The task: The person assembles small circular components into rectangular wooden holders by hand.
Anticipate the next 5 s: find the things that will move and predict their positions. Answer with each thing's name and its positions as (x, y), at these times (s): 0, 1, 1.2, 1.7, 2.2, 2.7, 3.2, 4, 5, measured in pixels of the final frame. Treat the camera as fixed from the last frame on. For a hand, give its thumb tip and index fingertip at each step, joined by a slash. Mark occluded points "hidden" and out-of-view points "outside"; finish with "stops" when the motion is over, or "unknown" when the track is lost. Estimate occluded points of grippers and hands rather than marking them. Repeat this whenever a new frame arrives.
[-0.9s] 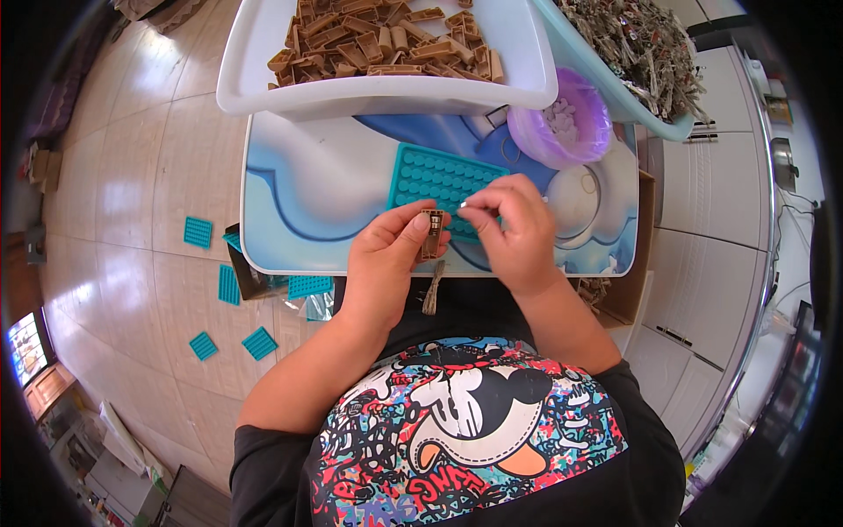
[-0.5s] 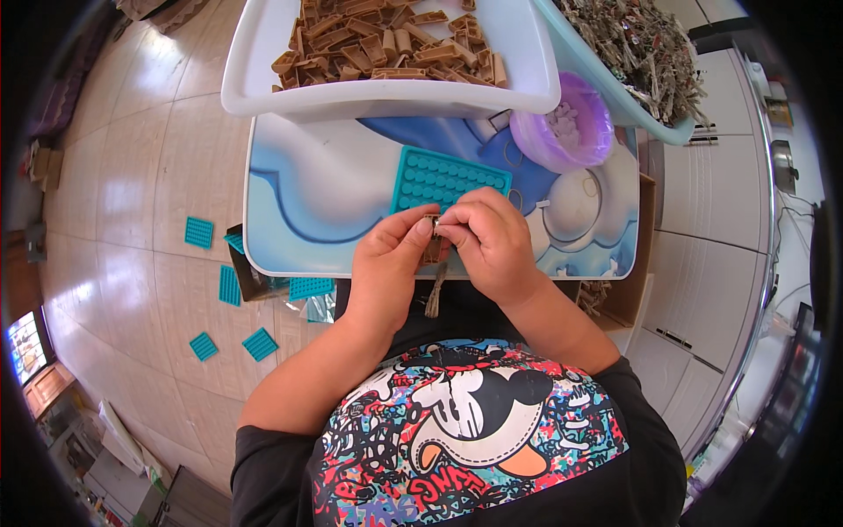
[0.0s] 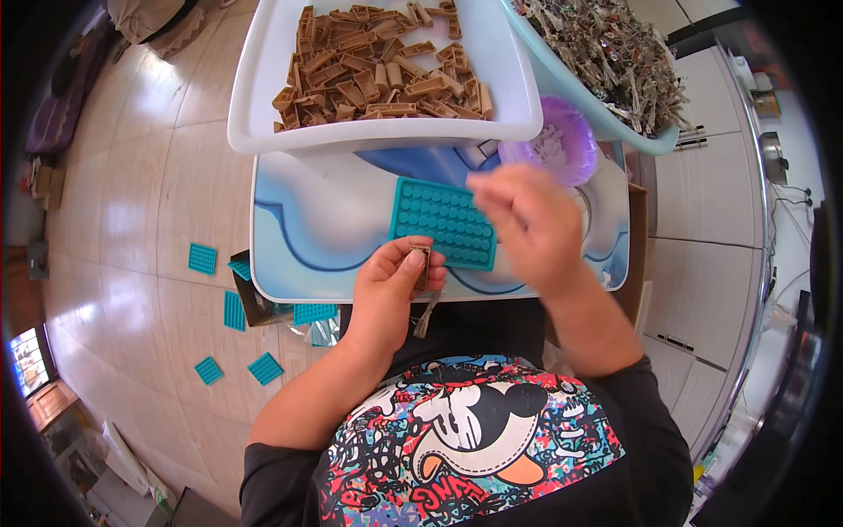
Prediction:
brown rectangular holder with LED wire bundle: (420, 266) (443, 285) (444, 289) (445, 285) (448, 291) (465, 293) (467, 287) (456, 290) (453, 288)
brown holder cover: hidden (473, 281) (467, 289) (462, 284) (451, 284) (471, 286) (472, 282) (460, 287) (455, 285)
left hand: (416, 250)/(427, 242) (440, 257)/(452, 245) (441, 266)/(455, 246) (420, 252)/(453, 248) (443, 264)/(461, 248) (468, 303)/(463, 256) (473, 296)/(466, 245) (454, 266)/(468, 256) (439, 263)/(462, 256)
right hand: (482, 198)/(478, 181) (441, 282)/(462, 262) (453, 313)/(456, 268) (447, 319)/(467, 262) (440, 314)/(457, 262) (487, 297)/(481, 265) (481, 283)/(485, 251) (555, 128)/(553, 126) (480, 278)/(489, 274)

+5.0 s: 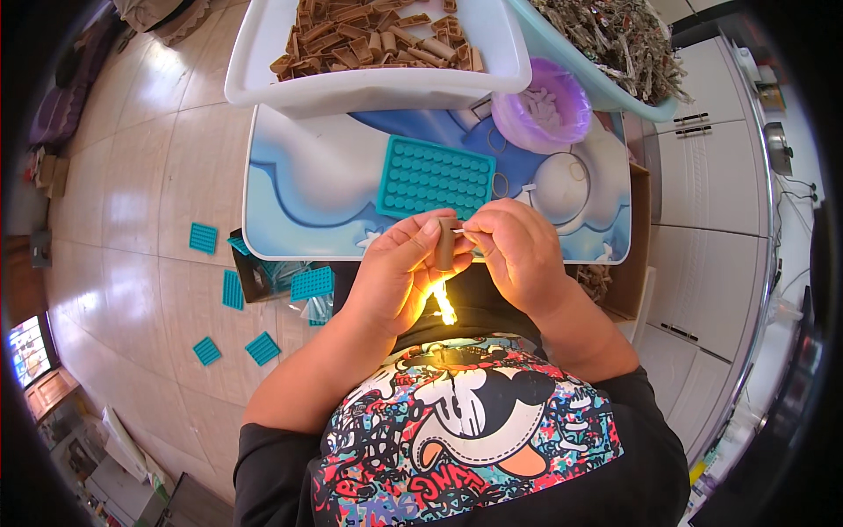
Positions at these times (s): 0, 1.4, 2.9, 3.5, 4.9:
empty teal battery tray: (436, 180) (436, 180) (245, 185) hidden hidden
teal battery tray: (312, 283) (312, 283) (312, 283) (312, 283) (281, 281)
left hand: (429, 217)/(454, 215) (443, 228)/(461, 225) (229, 247)/(227, 223) (297, 286)/(279, 269) (298, 311)/(298, 306)
right hand: (471, 234)/(480, 228) (474, 245)/(479, 236) (668, 247)/(669, 243) (595, 223)/(595, 218) (485, 248)/(487, 241)

